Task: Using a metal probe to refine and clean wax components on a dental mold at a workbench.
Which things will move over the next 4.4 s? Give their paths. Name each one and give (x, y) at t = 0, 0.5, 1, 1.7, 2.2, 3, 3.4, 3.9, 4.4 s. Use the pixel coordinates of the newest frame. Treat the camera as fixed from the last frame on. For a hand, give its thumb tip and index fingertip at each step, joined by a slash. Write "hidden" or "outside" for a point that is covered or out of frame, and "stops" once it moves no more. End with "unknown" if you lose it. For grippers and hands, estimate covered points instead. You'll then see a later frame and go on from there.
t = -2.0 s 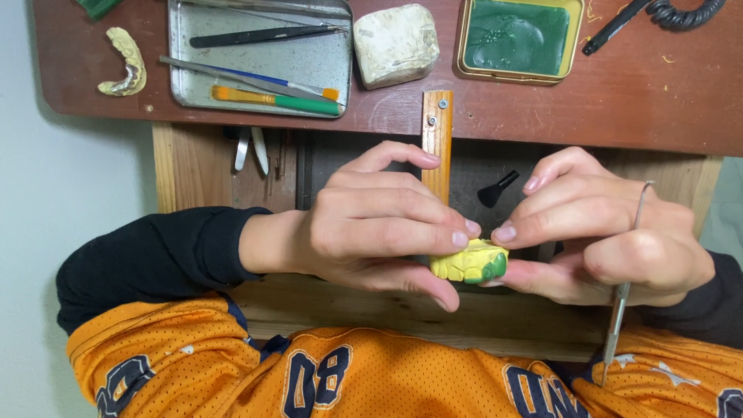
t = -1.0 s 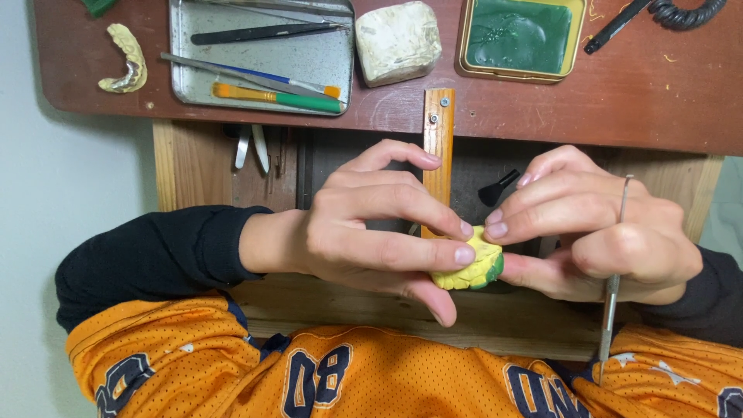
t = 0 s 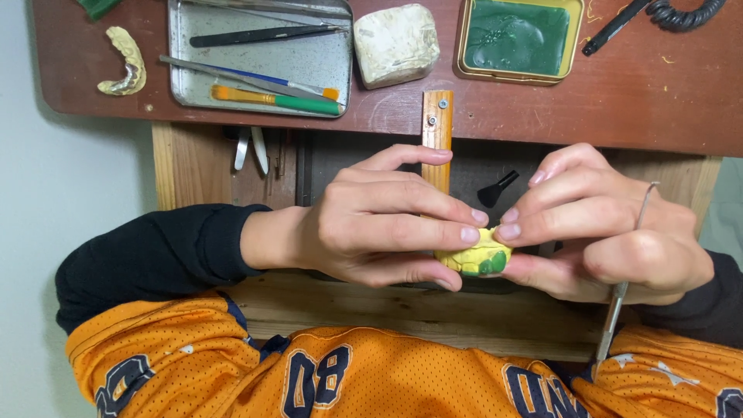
yellow dental mold with green wax: (476, 254) (473, 259) (472, 259) (476, 253) (474, 253) (473, 256) (466, 251) (453, 209) (445, 202)
double-ended metal probe: (622, 284) (618, 282) (618, 282) (619, 283) (616, 281) (616, 281) (618, 283) outside (709, 114)
left hand: (459, 287)/(471, 236) (454, 300)/(468, 239) (454, 298)/(468, 237) (459, 283)/(468, 239) (458, 283)/(467, 240) (457, 285)/(468, 235) (441, 279)/(471, 211) (440, 256)/(477, 169) (440, 237)/(448, 179)
right hand: (494, 270)/(601, 270) (495, 278)/(592, 269) (495, 278)/(594, 267) (494, 269)/(592, 268) (491, 271)/(588, 269) (488, 275)/(588, 266) (513, 272)/(592, 246) (733, 79)/outside (710, 135)/(727, 123)

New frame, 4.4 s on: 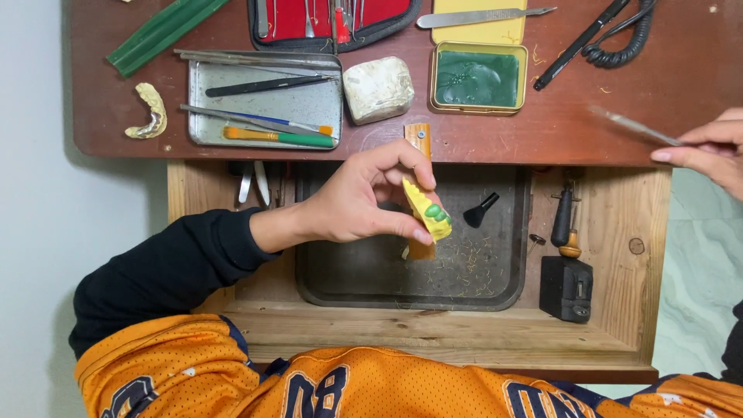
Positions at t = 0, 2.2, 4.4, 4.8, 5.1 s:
yellow dental mold with green wax: (427, 211) (442, 218) (438, 213) (441, 206) (439, 197)
double-ended metal probe: (656, 135) (610, 137) stops
thin pointed wooden stick: hidden hidden outside (457, 184) (461, 198)
left hand: (425, 242)/(427, 191) (432, 234)/(444, 202) (428, 229)/(447, 186) (429, 213)/(444, 182) (427, 201)/(442, 169)

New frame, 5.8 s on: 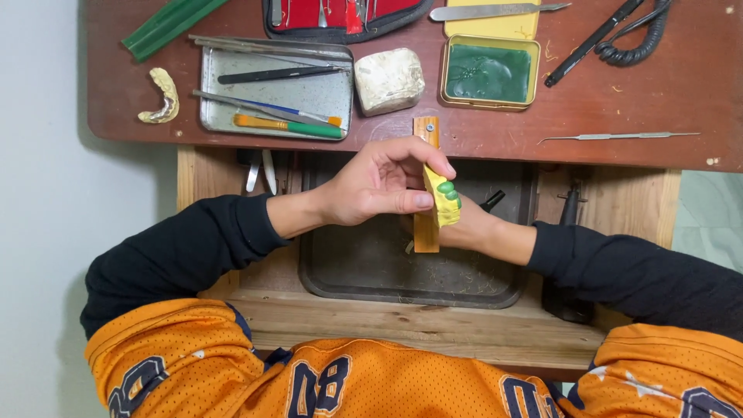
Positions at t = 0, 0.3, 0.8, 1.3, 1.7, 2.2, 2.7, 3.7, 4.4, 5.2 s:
thin pointed wooden stick: (474, 222) (477, 233) (604, 258) (473, 186) (486, 187) (475, 185) (472, 188) (477, 185) (466, 185) (469, 181)
right hand: (440, 225)/(442, 225) (480, 236)/(462, 235) (626, 278)/(600, 254) (511, 177)/(516, 157) (533, 168)/(538, 160) (520, 171)/(524, 165) (520, 176)/(523, 172) (523, 174)/(528, 170) (515, 176)/(518, 171) (519, 176)/(522, 167)

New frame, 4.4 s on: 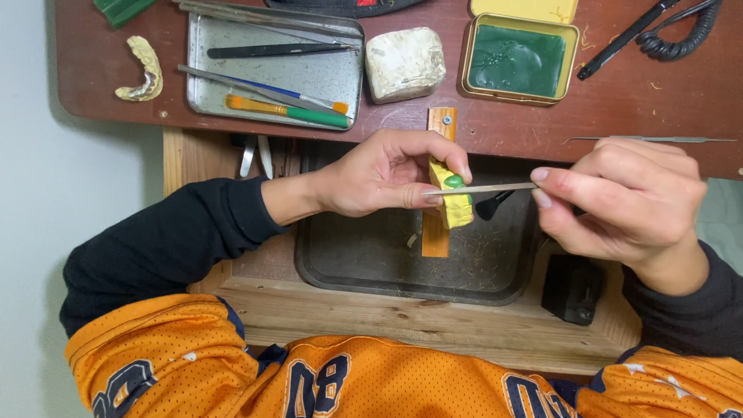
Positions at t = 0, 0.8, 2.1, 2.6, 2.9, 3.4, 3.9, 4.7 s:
thin pointed wooden stick: (488, 188) (490, 184) (489, 189) (492, 189) (521, 183) (504, 191) (503, 197) (502, 199)
left hand: (441, 200)/(465, 177) (441, 202)/(467, 180) (441, 202)/(466, 180) (441, 202)/(466, 182) (440, 206)/(464, 185) (440, 204)/(464, 184) (441, 207)/(465, 187) (441, 213)/(467, 193)
right hand: (544, 183)/(548, 177) (549, 183)/(553, 173) (547, 184)/(551, 179) (542, 184)/(548, 177) (576, 178)/(581, 169) (558, 188)/(562, 178) (557, 193)/(561, 180) (556, 193)/(557, 182)

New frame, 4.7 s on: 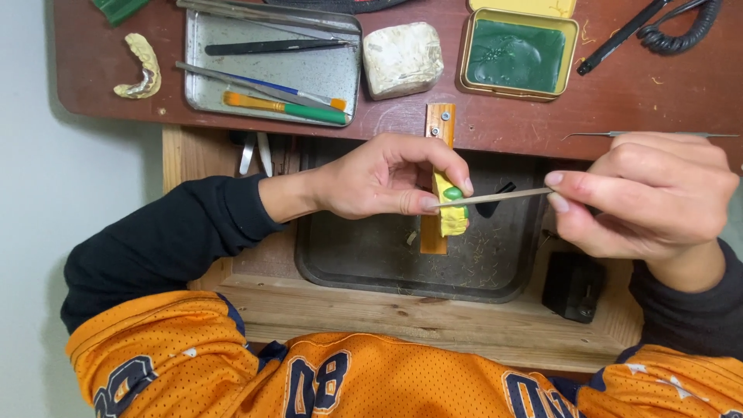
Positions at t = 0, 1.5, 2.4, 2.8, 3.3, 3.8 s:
thin pointed wooden stick: (499, 196) (518, 205) (516, 204) (489, 210) stops
right hand: (553, 189)/(554, 178) (573, 192)/(572, 179) (565, 191)/(564, 180) (541, 194)/(545, 186) stops

